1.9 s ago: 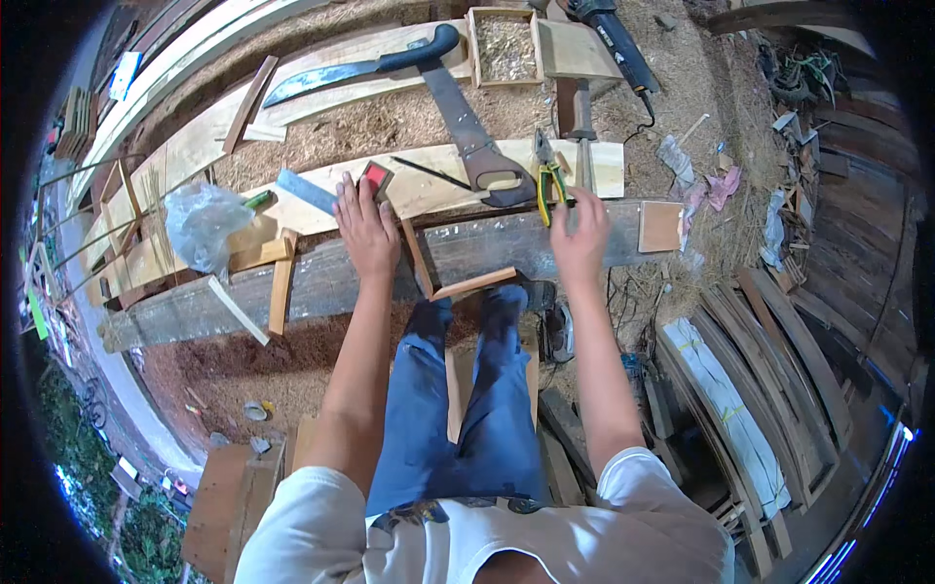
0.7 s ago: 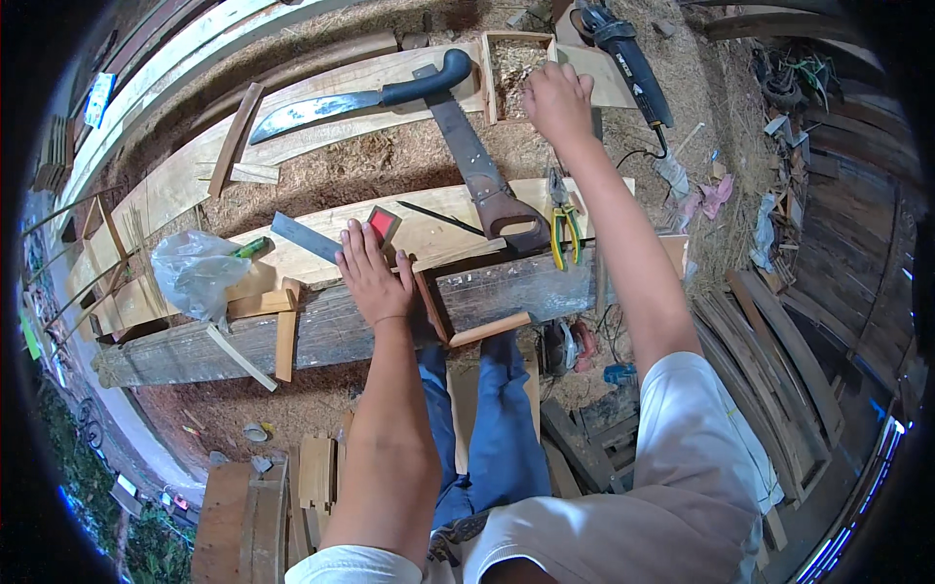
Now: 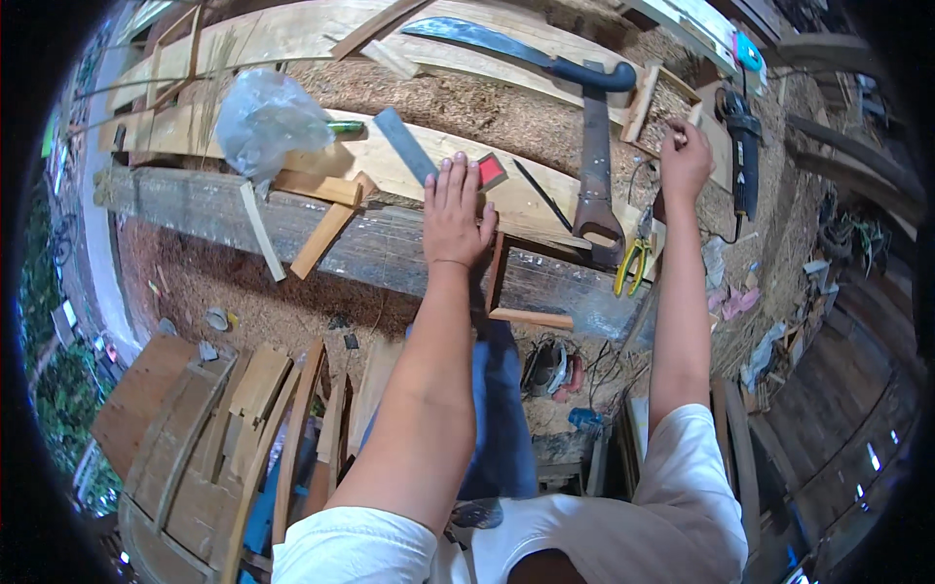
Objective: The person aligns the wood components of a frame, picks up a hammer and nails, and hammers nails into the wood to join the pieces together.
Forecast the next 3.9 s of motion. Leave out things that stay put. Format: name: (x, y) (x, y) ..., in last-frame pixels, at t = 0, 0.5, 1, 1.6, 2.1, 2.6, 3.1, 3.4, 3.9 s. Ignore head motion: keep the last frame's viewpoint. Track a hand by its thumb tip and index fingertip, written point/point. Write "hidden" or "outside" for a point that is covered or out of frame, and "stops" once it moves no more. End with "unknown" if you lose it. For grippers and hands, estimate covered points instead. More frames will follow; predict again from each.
left hand: (485, 199)/(470, 157) (483, 197)/(470, 160) (484, 195)/(473, 159) (482, 194)/(471, 157) (473, 191)/(464, 155) (464, 198)/(451, 160) (381, 301)/(390, 278) (527, 292)/(522, 267) (693, 322)/(679, 309)
right hand: (667, 126)/(668, 118) (661, 125)/(665, 123) (673, 128)/(676, 125) (668, 123)/(671, 124) (676, 145)/(677, 138) (640, 362)/(641, 353) (573, 482)/(569, 477) (522, 456)/(515, 450) (643, 457)/(639, 453)

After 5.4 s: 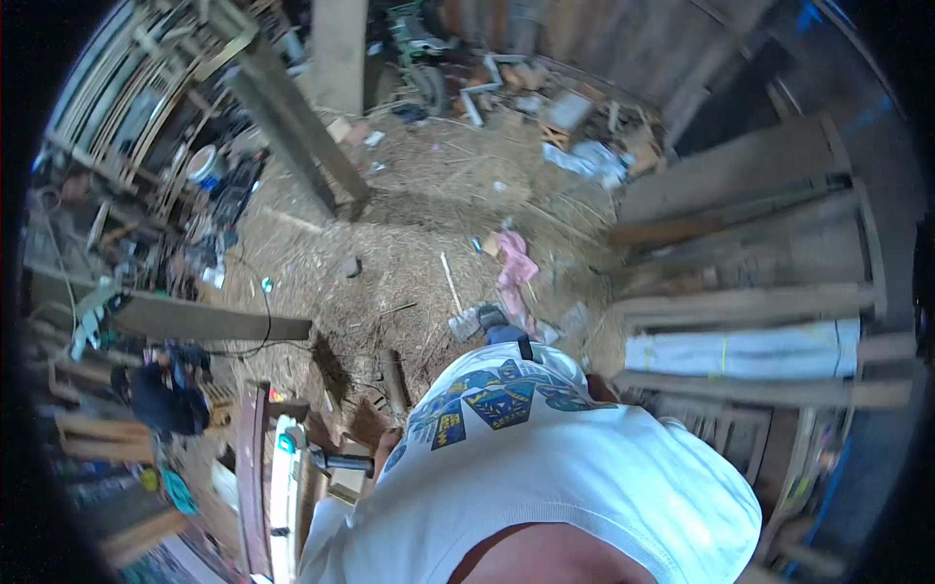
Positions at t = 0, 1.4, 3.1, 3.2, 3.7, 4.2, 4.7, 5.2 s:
left hand: (396, 423)/(398, 432) (261, 292)/(263, 294) (216, 250)/(221, 254) (184, 240)/(186, 247) (158, 196)/(162, 198) (167, 183)/(171, 183) (179, 191)/(183, 193) (228, 183)/(234, 185)
right hand: (573, 373)/(572, 370) (314, 182)/(318, 186) (231, 151)/(234, 153) (226, 140)/(228, 143) (206, 121)/(207, 125) (187, 110)/(187, 112) (177, 120)/(177, 121) (214, 138)/(216, 136)

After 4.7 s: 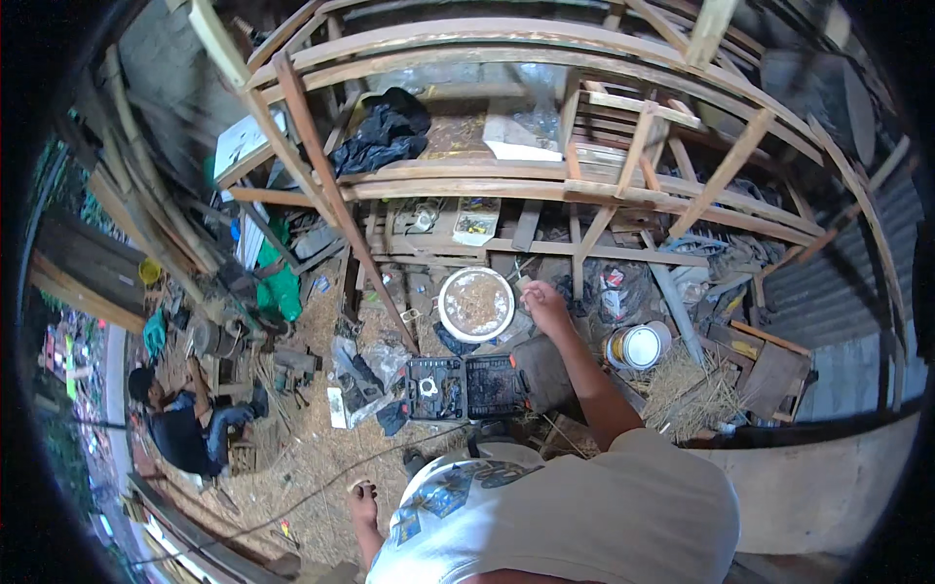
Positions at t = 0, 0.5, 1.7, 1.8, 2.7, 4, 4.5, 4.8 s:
left hand: (364, 477)/(369, 477) (423, 552)/(426, 554) outside outside (238, 574)/(241, 571) (139, 485)/(141, 484) (128, 458)/(129, 456) (136, 456)/(137, 455)
right hand: (525, 288)/(522, 285) (522, 371)/(526, 381) (264, 551)/(270, 551) (249, 527)/(255, 528) (206, 496)/(209, 497) (133, 442)/(135, 441) (134, 436)/(136, 432) (147, 433)/(149, 426)

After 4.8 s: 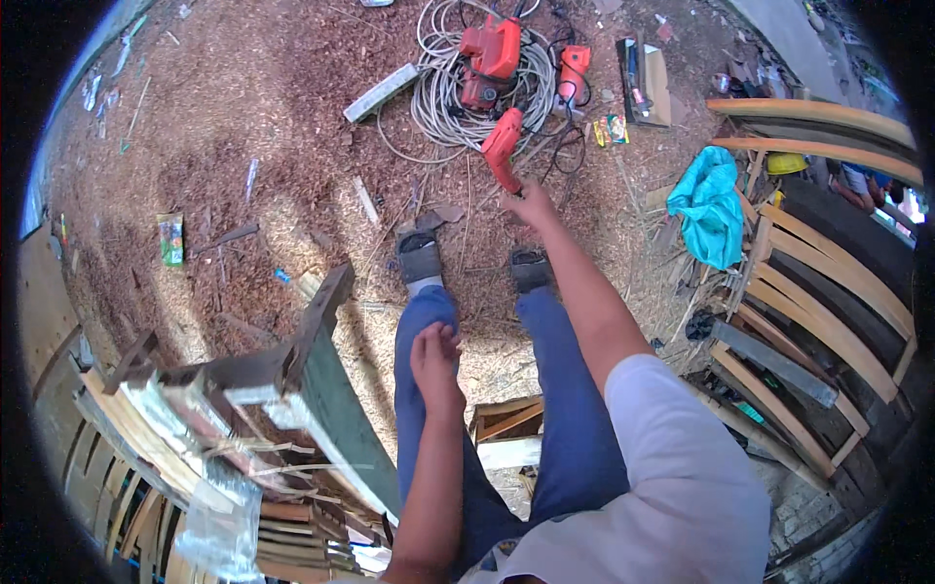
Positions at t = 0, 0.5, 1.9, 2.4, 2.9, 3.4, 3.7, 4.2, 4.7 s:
left hand: (428, 325)/(440, 321) (464, 311)/(477, 306) (392, 495)/(398, 465) outside outside unknown
right hand: (497, 199)/(521, 183) (508, 171)/(530, 151) (863, 486)/(837, 506) unknown

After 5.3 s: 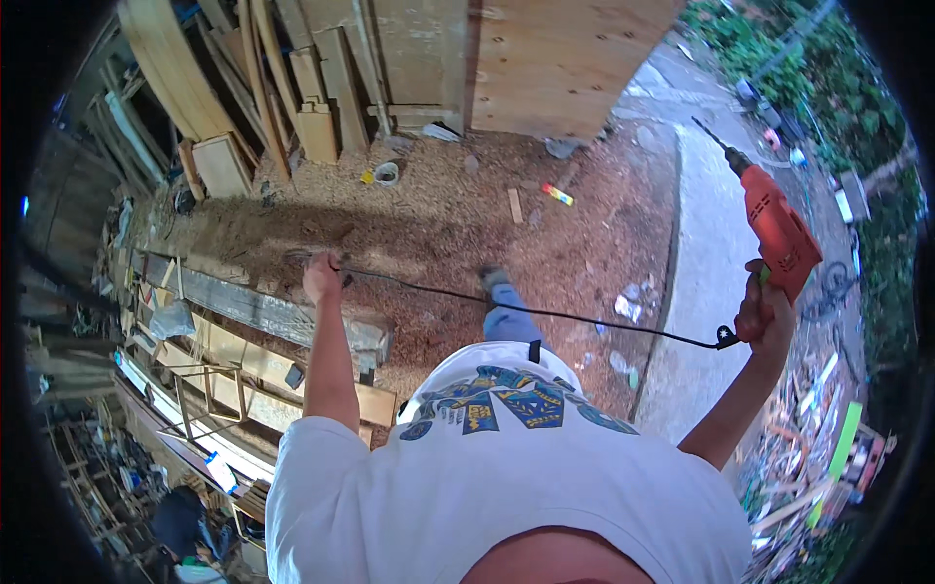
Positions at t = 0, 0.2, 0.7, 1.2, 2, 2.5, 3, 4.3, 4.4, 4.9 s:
red corded electric drill: (779, 234) (683, 94) (357, 29) (220, 73) (143, 121) (136, 136) (124, 139) (136, 220) (139, 226) (159, 230)
left hand: (332, 253)/(329, 258) (301, 235)/(290, 238) (239, 260)/(246, 264) (190, 234)/(191, 239) (127, 228)/(132, 239) (125, 241)/(128, 244) (95, 238)/(98, 243) (130, 253)/(130, 254) (136, 255)/(135, 257) (146, 249)/(148, 252)
right hand: (768, 280)/(753, 261) (689, 141)/(676, 133) (381, 41)/(375, 45) (236, 74)/(235, 77) (152, 116)/(151, 123) (143, 131)/(145, 132) (129, 137)/(132, 136) (138, 220)/(140, 219) (141, 226)/(143, 226) (161, 225)/(164, 225)

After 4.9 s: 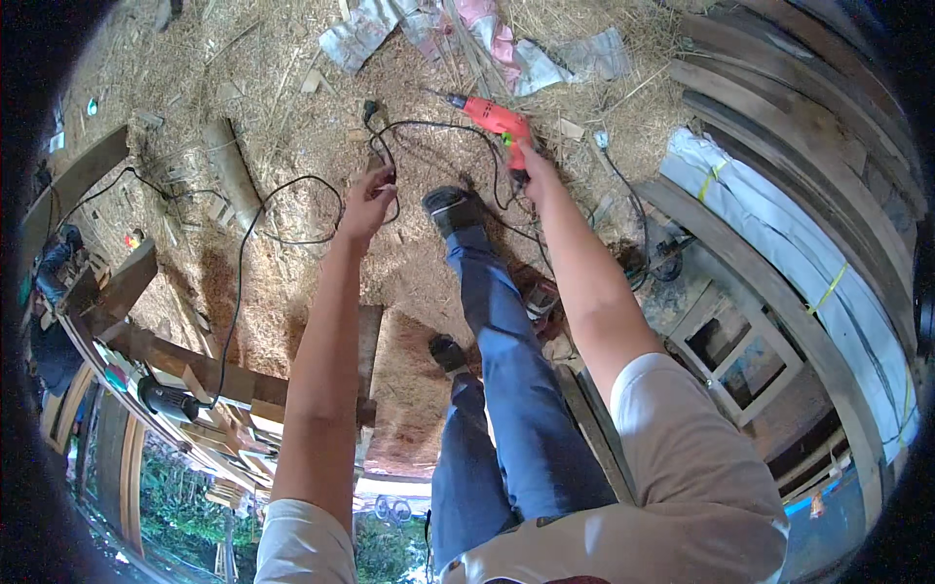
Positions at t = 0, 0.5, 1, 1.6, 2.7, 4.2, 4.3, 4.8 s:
three-sided wooden frame: (338, 478) (338, 478) (338, 478) (338, 478) (334, 492) (385, 490) (383, 495) (344, 490)
left hand: (394, 184)/(391, 164) (418, 172)/(421, 154) (295, 475)/(289, 454) (355, 503)/(353, 497) (332, 501)/(326, 492) (369, 497)/(372, 487) (370, 502)/(371, 492) (328, 490)/(329, 479)
right hand: (517, 136)/(512, 147) (548, 168)/(538, 171) (432, 256)/(418, 239) (298, 466)/(296, 461) (316, 490)/(308, 491) (324, 495)/(321, 491) (337, 496)/(335, 490) (321, 491)/(319, 482)

